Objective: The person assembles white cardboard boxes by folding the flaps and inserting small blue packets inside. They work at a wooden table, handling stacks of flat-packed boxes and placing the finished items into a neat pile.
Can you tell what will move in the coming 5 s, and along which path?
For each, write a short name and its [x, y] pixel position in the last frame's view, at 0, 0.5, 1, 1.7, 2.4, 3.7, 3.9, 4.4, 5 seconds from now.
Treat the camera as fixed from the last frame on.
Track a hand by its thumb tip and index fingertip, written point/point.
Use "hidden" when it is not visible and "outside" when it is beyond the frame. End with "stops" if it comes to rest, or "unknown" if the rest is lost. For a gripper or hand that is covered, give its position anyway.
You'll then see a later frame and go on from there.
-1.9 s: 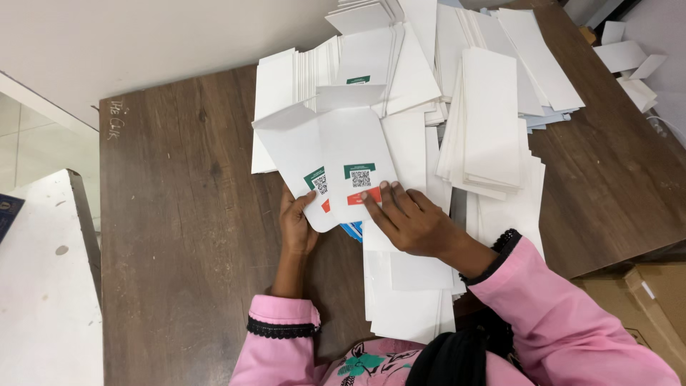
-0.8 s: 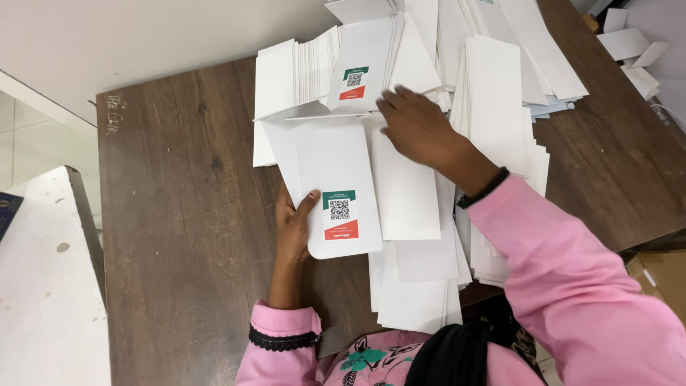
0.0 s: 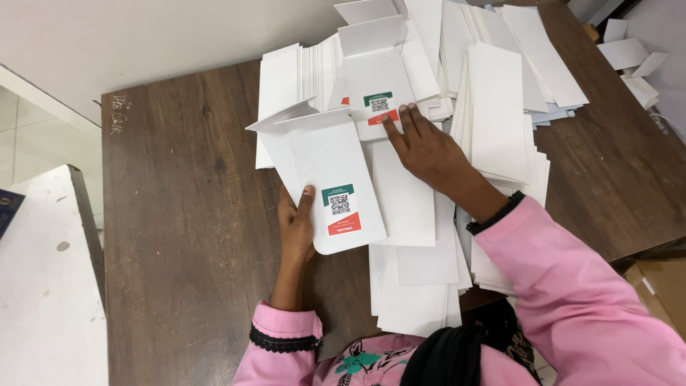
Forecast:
stack of white QR-code sleeves: [322, 180] [325, 182] [348, 195] [375, 193] [417, 158] [414, 167] [417, 165] [413, 166] [419, 160]
white sleeve with QR label: [377, 84] [408, 141] [362, 204] [382, 198] [425, 159] hidden hidden hidden hidden
white sleeve with QR label: hidden [357, 63] [357, 63] [357, 63] [356, 58] [427, 172] [430, 166] [425, 167] [430, 161]
white sleeve with QR label: hidden hidden hidden hidden hidden [360, 58] [360, 58] [353, 58] [361, 74]
left hand: [310, 189]/[305, 177] [311, 189]/[311, 178] [357, 204]/[337, 181] [358, 187]/[352, 172] [321, 127]/[323, 92] [439, 243]/[443, 234] [438, 247]/[438, 232] [308, 121]/[321, 83] [322, 114]/[328, 100]
right hand: [409, 137]/[394, 114] [461, 192]/[439, 168] [397, 268]/[379, 220] [403, 188]/[415, 144] [430, 162]/[427, 144] [429, 160]/[427, 139] [423, 170]/[427, 141] [424, 165]/[427, 138] [428, 159]/[429, 136]

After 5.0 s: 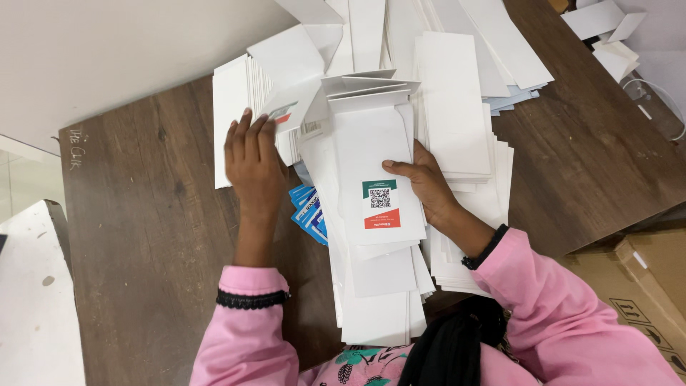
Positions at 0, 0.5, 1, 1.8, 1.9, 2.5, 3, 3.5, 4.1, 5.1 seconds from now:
stack of white QR-code sleeves: [377, 166] [383, 156] [372, 163] [370, 164] [370, 164] [374, 164] [374, 167] [369, 168] [340, 149] [368, 178]
white sleeve with QR label: [294, 91] [355, 206] [368, 173] [368, 169] [369, 169] [373, 169] hidden hidden hidden hidden
white sleeve with QR label: hidden [294, 70] [294, 70] [297, 67] [298, 66] [246, 183] [370, 173] [367, 169] hidden hidden
left hand: [266, 135]/[270, 120] [380, 265]/[384, 248] [390, 242]/[397, 220] [275, 123]/[276, 95] [276, 120]/[279, 91] [269, 221]/[276, 208] [392, 239]/[402, 223] [382, 209]/[382, 193] [324, 182]/[254, 148] [329, 191]/[322, 179]
right hand: [385, 165]/[386, 140] [392, 156]/[387, 142] [379, 172]/[383, 146] [379, 173]/[382, 144] [379, 174]/[383, 144] [387, 163]/[386, 141] [387, 158]/[385, 145] [379, 177]/[380, 146] [386, 174]/[365, 128] [409, 205]/[402, 177]

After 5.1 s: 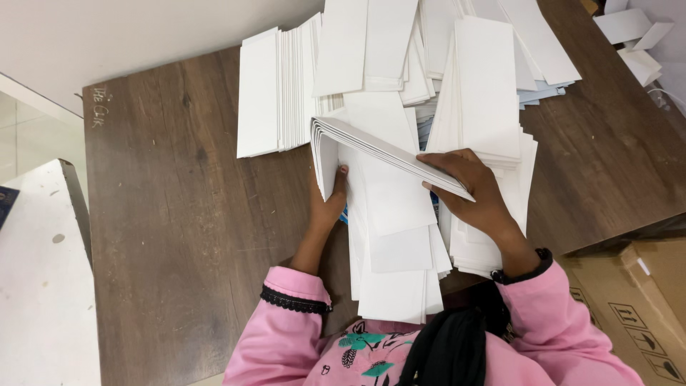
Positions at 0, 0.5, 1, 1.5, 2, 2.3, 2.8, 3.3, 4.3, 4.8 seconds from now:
stack of white QR-code sleeves: [386, 155] [381, 155] [396, 150] [384, 151] [347, 165] [284, 177] [142, 154] [137, 144] [107, 102] [105, 101]
left hand: [344, 166]/[338, 154] [334, 163]/[317, 137] [327, 141]/[305, 112] [394, 196]/[376, 175] [353, 209]/[333, 176] [295, 217]/[274, 189] [155, 184]/[147, 185] [186, 179]/[123, 166] [151, 134]/[92, 128] [157, 136]/[94, 128]
right hand: [427, 184]/[422, 154] [418, 203]/[420, 161] [436, 180]/[438, 169] [418, 193]/[413, 182] [408, 240]/[401, 181] [352, 251]/[345, 186] [199, 198]/[191, 170] [194, 195]/[182, 141] [154, 150]/[148, 107] [154, 147]/[142, 97]

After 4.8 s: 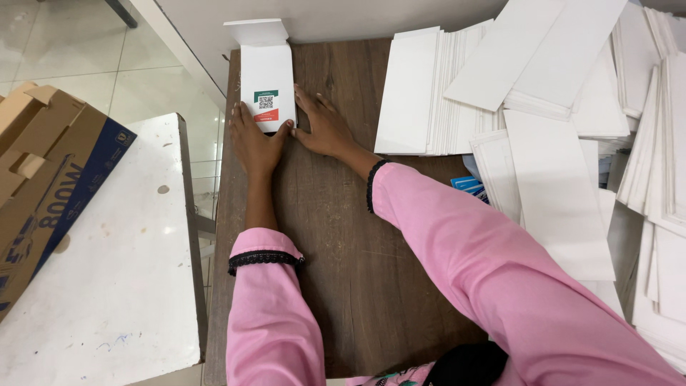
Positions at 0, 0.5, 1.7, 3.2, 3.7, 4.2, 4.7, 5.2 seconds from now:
plain white flat sleeve: hidden hidden hidden outside outside outside outside [590, 204]
left hand: [291, 122]/[237, 102] [291, 126]/[240, 98] [310, 154]/[238, 129] [484, 183]/[470, 160] [523, 190]/[515, 168] [572, 202]/[567, 184] [564, 198]/[566, 186] [566, 224]/[555, 189]
right hand: [289, 133]/[294, 83] [292, 129]/[294, 94] [316, 171]/[315, 128] [607, 177]/[606, 154] [642, 221]/outside [628, 214]/[674, 178] [643, 241]/[681, 210] [608, 267]/[621, 238]

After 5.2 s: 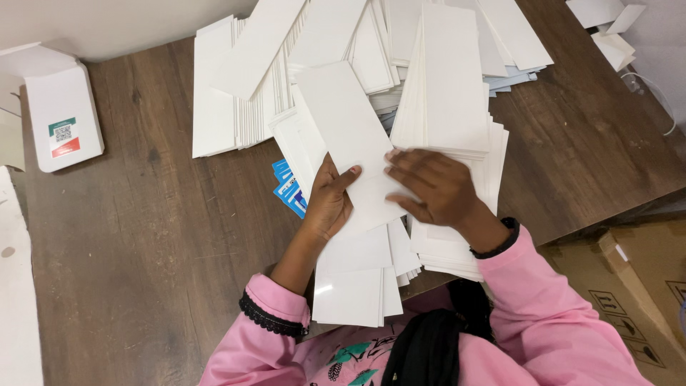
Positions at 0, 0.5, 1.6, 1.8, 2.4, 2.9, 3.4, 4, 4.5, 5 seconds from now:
plain white flat sleeve: [452, 75] [445, 74] [341, 133] [349, 133] [349, 143] [341, 138] [343, 139] hidden hidden hidden
plain white flat sleeve: hidden hidden [451, 77] [451, 77] [447, 74] [443, 74] [430, 70] [353, 130] [342, 137] [342, 137]
left hand: [359, 168]/[353, 139] [358, 171]/[350, 142] [356, 160]/[354, 139] [353, 164]/[348, 139] [349, 166]/[340, 141] [337, 162]/[333, 138] [340, 163]/[328, 135] [330, 151]/[330, 135] [339, 155]/[330, 134] [338, 157]/[326, 136]
right hand: [383, 195]/[388, 167] [406, 151]/[445, 107] [375, 208]/[369, 183] [375, 222]/[373, 198] [411, 142]/[454, 100] [413, 142]/[426, 115] [435, 134]/[429, 121] [374, 203]/[364, 188] [382, 175]/[382, 157] [404, 154]/[439, 114]

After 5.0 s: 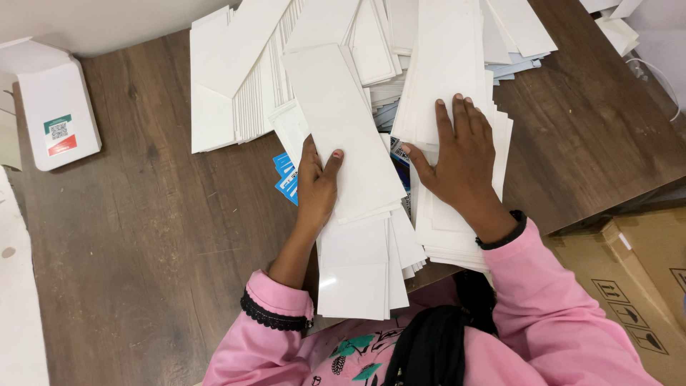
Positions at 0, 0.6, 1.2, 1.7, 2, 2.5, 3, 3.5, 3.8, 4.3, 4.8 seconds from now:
plain white flat sleeve: [449, 66] [422, 71] [367, 117] [344, 133] [343, 131] [345, 132] hidden hidden hidden hidden hidden
plain white flat sleeve: hidden hidden [455, 68] [455, 68] [451, 64] [428, 69] [350, 121] [340, 128] stops
right hand: [407, 147]/[442, 105] [398, 156]/[425, 107] [381, 194]/[366, 156] [398, 151]/[405, 111] [407, 146]/[441, 102] [409, 143]/[429, 111] [394, 190]/[371, 159] [378, 208]/[365, 179] [408, 142]/[444, 97] [405, 149]/[434, 112] [415, 138]/[434, 105]

